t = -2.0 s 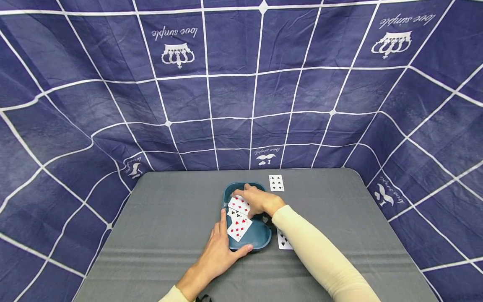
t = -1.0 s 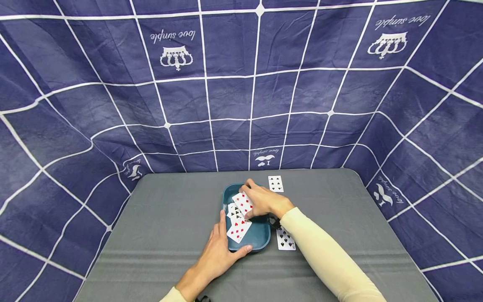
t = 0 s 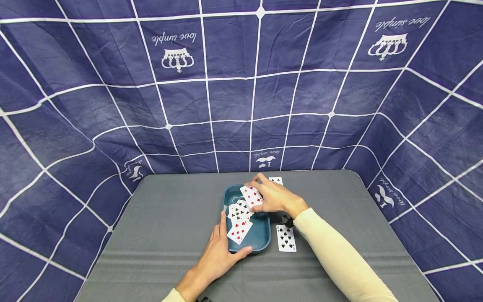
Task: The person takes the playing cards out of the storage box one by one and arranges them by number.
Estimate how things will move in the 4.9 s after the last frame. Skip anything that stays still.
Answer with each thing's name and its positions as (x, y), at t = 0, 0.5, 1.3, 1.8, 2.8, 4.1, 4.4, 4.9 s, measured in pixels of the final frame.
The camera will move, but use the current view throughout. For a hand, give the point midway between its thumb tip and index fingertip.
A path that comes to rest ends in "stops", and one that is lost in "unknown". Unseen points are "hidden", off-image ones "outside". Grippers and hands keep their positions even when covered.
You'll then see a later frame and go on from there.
six of diamonds playing card: (252, 196) (262, 188) (279, 183) (289, 181) (296, 184) stops
right hand: (245, 199) (255, 191) (274, 186) (285, 185) (292, 187) stops

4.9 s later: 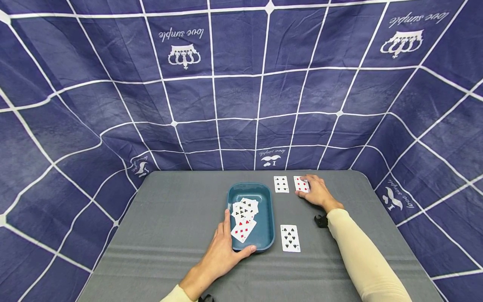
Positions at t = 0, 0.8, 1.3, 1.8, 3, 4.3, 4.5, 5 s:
right hand: (298, 186) (296, 183) (286, 181) (268, 183) (232, 208) (235, 214) stops

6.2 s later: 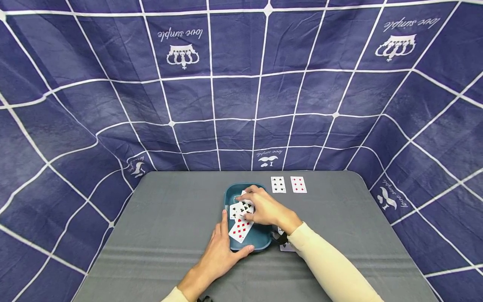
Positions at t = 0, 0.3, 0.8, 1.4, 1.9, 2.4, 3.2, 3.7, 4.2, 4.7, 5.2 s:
seven of spades playing card: (246, 207) (249, 206) (256, 204) (269, 204) (277, 206) (282, 206) stops
right hand: (237, 211) (242, 208) (251, 204) (263, 206) (272, 208) (277, 210) (280, 214) (280, 214) (279, 214) (278, 214) (275, 207)

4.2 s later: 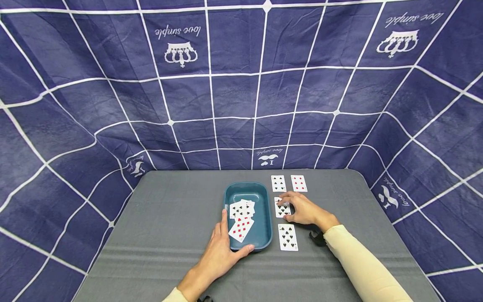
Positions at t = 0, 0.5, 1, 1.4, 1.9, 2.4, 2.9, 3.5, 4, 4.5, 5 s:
right hand: (280, 213) (278, 213) (275, 206) (265, 205) (247, 206) (237, 214) (238, 215) (237, 211) (234, 209) (235, 211) (238, 209)

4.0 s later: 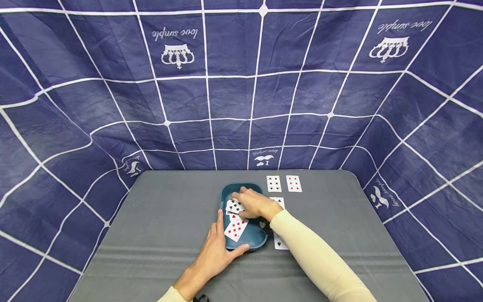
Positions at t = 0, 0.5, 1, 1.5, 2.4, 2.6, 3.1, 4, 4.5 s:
seven of clubs playing card: (237, 206) (237, 207) (240, 206) (251, 203) (270, 205) (275, 205) (286, 207) (298, 208) (301, 208)
right hand: (230, 208) (231, 211) (234, 209) (243, 207) (262, 212) (268, 212) (279, 212) (291, 212) (293, 212)

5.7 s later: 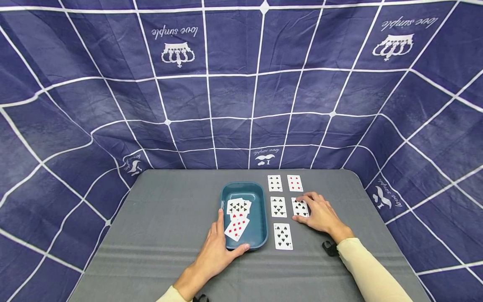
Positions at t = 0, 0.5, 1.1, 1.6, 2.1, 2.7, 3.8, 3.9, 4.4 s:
right hand: (294, 210) (290, 209) (277, 206) (253, 205) (231, 208) (232, 212) (234, 209) (233, 209) (231, 204)

